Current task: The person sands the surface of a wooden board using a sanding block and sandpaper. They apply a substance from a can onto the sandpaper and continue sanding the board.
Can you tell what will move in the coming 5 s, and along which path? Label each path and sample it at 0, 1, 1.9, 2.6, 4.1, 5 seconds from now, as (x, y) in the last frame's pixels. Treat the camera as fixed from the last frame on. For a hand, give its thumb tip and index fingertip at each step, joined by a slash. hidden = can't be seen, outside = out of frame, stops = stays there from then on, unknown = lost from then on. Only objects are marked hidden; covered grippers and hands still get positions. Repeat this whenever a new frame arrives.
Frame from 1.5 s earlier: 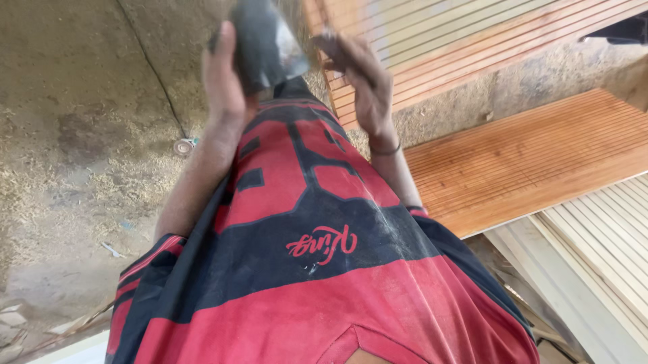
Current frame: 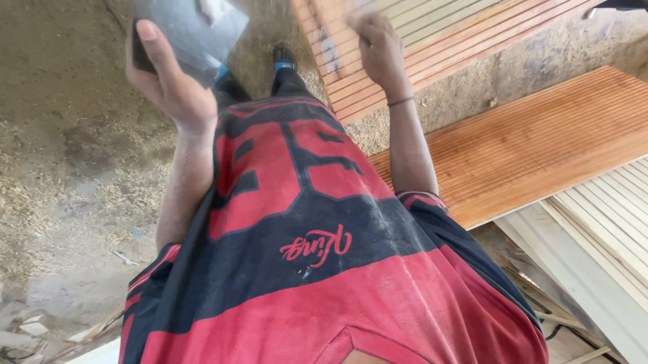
large dark metal scraper plate: (190, 38) (209, 59) (272, 39) (249, 40) (202, 55) (248, 49)
small grey-green metal scraper: (359, 22) (336, 30) (322, 45) (331, 55) (320, 46) (315, 53)
left hand: (147, 40)/(178, 43) (168, 61)/(194, 58) (231, 21)/(251, 15) (216, 28)/(225, 18) (159, 47)/(181, 42) (202, 22)/(225, 14)
right hand: (359, 35)/(345, 23) (334, 52)/(324, 40) (340, 71)/(325, 47) (327, 89)/(306, 62) (319, 67)/(316, 38) (327, 83)/(301, 61)

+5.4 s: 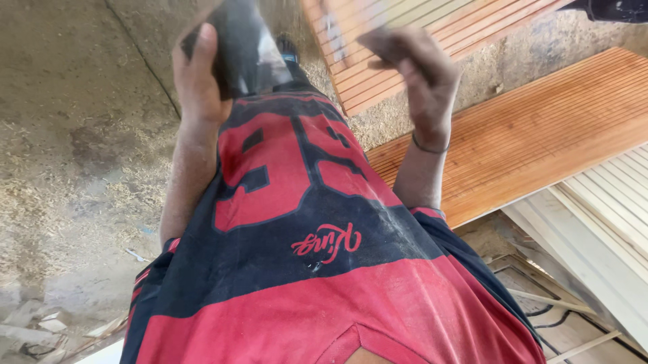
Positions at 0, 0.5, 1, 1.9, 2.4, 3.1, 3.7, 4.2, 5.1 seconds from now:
large dark metal scraper plate: (241, 51) (264, 49) (208, 51) (219, 55) (222, 57) outside outside outside outside
small grey-green metal scraper: (390, 47) (327, 64) (354, 28) (355, 25) (328, 34) outside (312, 8) (353, 6) outside
left hand: (203, 29)/(222, 14) (241, 31)/(253, 29) (165, 41)/(170, 23) (182, 52)/(193, 33) (183, 47)/(206, 42) outside outside outside outside
right hand: (406, 63)/(400, 32) (325, 104)/(306, 84) (351, 47)/(342, 32) (349, 42)/(343, 19) (326, 54)/(330, 23) (281, 5)/outside (295, 60)/(285, 20) (343, 51)/(324, 17) (371, 25)/outside

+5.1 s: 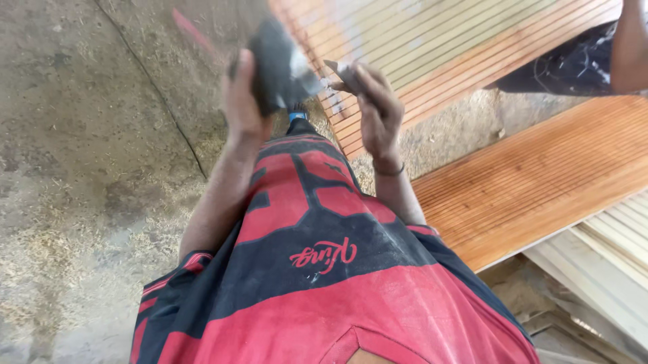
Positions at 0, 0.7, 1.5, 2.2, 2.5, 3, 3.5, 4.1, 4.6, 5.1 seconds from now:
large dark metal scraper plate: (281, 67) (271, 65) (329, 17) (343, 36) (307, 18) (207, 81) (193, 58) (128, 19) (251, 35) (351, 100)
small grey-green metal scraper: (348, 77) (366, 67) (386, 101) (429, 92) (397, 50) (245, 104) (210, 110) (171, 139) (236, 177) (378, 180)
left hand: (241, 52)/(257, 39) (234, 56)/(250, 42) outside (330, 9)/outside (287, 13)/(313, 1) (206, 55)/(243, 52) (192, 29)/(223, 30) outside (225, 6)/(247, 5) (340, 84)/(355, 83)
right hand: (364, 96)/(351, 73) (376, 89)/(372, 54) (378, 108)/(377, 85) (414, 109)/(422, 84) (367, 100)/(363, 67) (231, 132)/(209, 98) (204, 135)/(175, 107) (179, 141)/(159, 130) (255, 189)/(247, 179) (357, 196)/(360, 183)

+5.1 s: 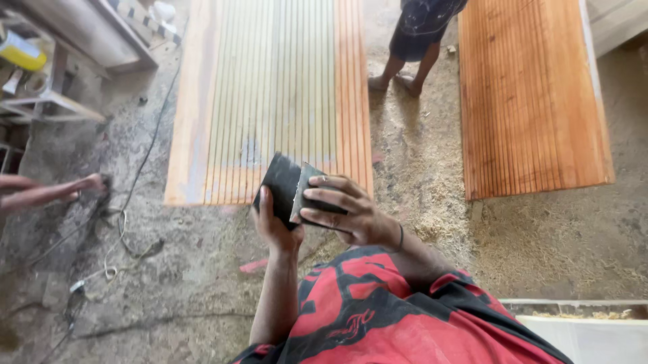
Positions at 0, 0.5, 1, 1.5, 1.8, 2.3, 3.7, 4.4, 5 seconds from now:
large dark metal scraper plate: (282, 188) (336, 140) (317, 116) (310, 165) (328, 165) (373, 116) (367, 122) (345, 136) (340, 113)
small grey-green metal scraper: (316, 196) (385, 111) (375, 111) (339, 168) (351, 183) (433, 111) (397, 106) (460, 116) (359, 131)
left hand: (264, 191)/(275, 181) (306, 139)/(318, 131) (302, 107)/(309, 90) (304, 147)/(316, 141) (324, 144)/(335, 142) (345, 107)/(356, 104) (358, 109)/(364, 112) (324, 130)/(326, 131) (323, 123)/(339, 118)
right hand: (327, 216)/(307, 211) (387, 134)/(370, 124) (383, 130)/(365, 116) (342, 184)/(321, 170) (359, 196)/(341, 183) (438, 128)/(435, 109) (398, 120)/(401, 113) (458, 116)/(455, 105) (358, 142)/(349, 121)

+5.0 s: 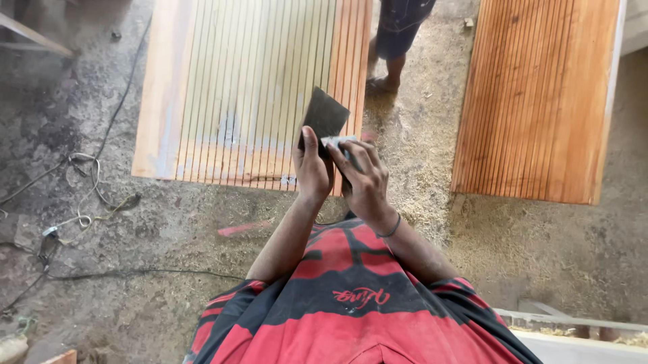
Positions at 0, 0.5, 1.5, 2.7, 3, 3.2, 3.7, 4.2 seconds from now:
large dark metal scraper plate: (324, 118) (314, 108) (308, 146) (320, 161) (304, 132) (330, 152) (287, 141) (277, 166)
small grey-green metal scraper: (341, 149) (335, 118) (325, 131) (340, 133) (330, 142) (355, 121) (315, 158) (299, 166)
left hand: (303, 129)/(322, 122) (288, 116)/(307, 114) (285, 151)/(301, 137) (288, 164)/(300, 115) (284, 147)/(295, 99) (295, 149)/(315, 105) (261, 158)/(275, 110) (252, 173)/(266, 124)
right hand: (340, 158)/(331, 138) (324, 139)/(319, 119) (314, 154)/(306, 137) (332, 153)/(325, 135) (330, 151)/(317, 141) (344, 139)/(335, 125) (313, 171)/(298, 162) (301, 179)/(282, 164)

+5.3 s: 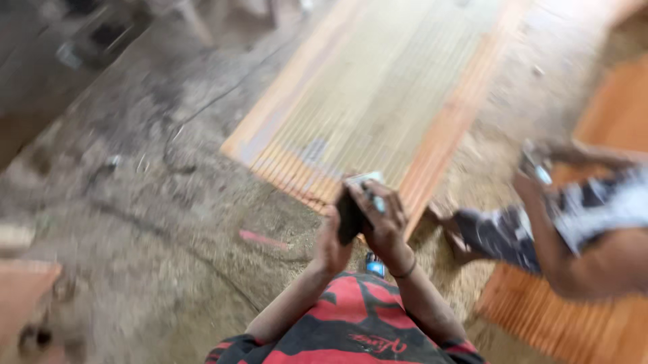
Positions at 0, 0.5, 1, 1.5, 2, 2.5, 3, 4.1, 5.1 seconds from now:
large dark metal scraper plate: (348, 214) (324, 240) (201, 221) (208, 258) (221, 301) (109, 272) (98, 228) (160, 46) outside
small grey-green metal scraper: (369, 190) (331, 198) (229, 259) (151, 274) (143, 278) (84, 228) (102, 178) (183, 19) outside
left hand: (324, 204)/(346, 176) (299, 225)/(310, 212) (203, 196)/(213, 203) (208, 231)/(231, 221) (212, 263)/(229, 260) (95, 240)/(116, 246) (101, 191)/(112, 211) (181, 21)/(181, 41) outside
right hand: (355, 214)/(349, 194) (328, 199)/(317, 190) (241, 277)/(216, 275) (170, 307)/(133, 300) (147, 295)/(126, 284) (72, 271)/(12, 267) (67, 220)/(52, 202) (223, 11)/outside outside

